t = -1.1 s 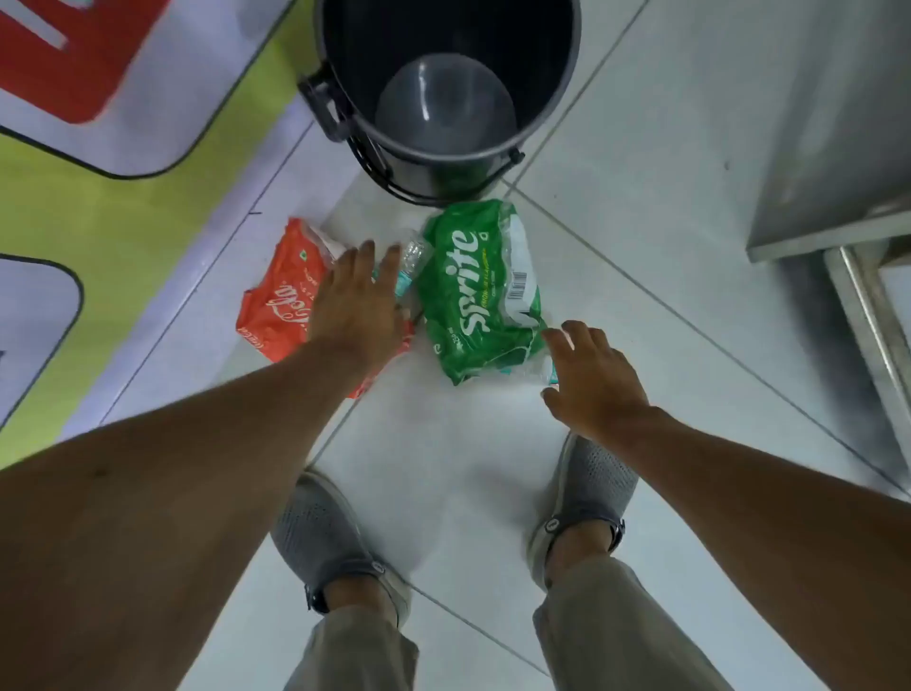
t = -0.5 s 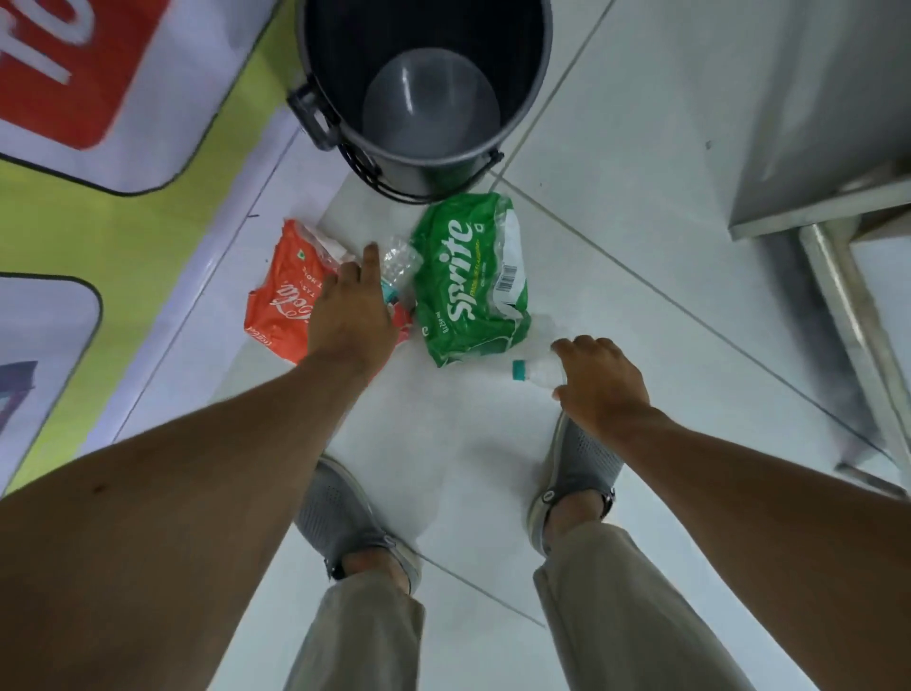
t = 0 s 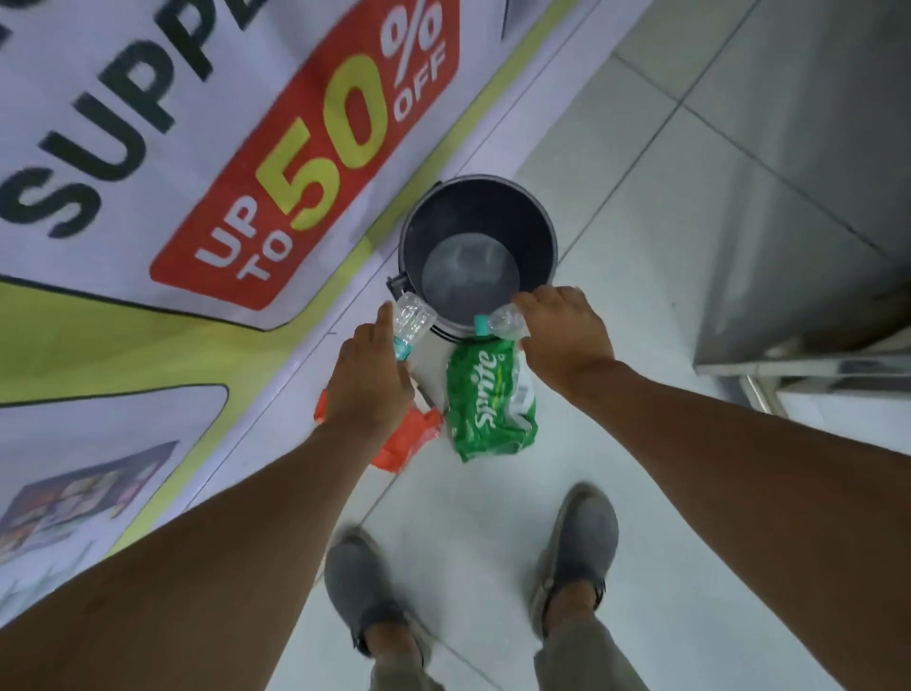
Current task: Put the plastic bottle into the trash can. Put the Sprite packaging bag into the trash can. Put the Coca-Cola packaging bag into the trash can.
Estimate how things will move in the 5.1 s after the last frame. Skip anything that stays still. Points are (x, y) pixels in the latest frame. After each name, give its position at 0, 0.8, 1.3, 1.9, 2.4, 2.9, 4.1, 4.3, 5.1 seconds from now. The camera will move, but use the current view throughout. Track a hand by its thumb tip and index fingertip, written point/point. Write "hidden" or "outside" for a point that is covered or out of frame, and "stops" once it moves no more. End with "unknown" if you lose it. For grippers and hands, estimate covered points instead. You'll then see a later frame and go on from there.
clear plastic bottle with teal label: (410, 325) (500, 286) (484, 273) (484, 273) (484, 273) hidden hidden hidden hidden
clear plastic bottle with teal label: (510, 323) (495, 315) (487, 310) (487, 310) (487, 310) hidden hidden hidden hidden
green Sprite packaging bag: (490, 398) (490, 398) (490, 398) (492, 392) (508, 429) (518, 294) (501, 262) stops
red Coca-Cola packaging bag: (396, 429) (396, 429) (396, 429) (396, 429) (396, 429) (396, 429) (396, 429) (343, 437) (370, 360)
left hand: (404, 365)/(384, 302) (473, 321)/(490, 254) (469, 377)/(480, 340) (506, 425)/(458, 394) (490, 447)/(483, 408) (485, 315)/(485, 251) (361, 442)/(363, 380) (367, 447)/(369, 385) (392, 364)/(394, 316)
right hand: (537, 338)/(525, 302) (563, 401)/(558, 337) (557, 451)/(550, 392) (531, 402)/(488, 365) (563, 443)/(530, 405) (605, 326)/(567, 266) (418, 448)/(393, 403) (403, 436)/(390, 404) (447, 360)/(446, 336)

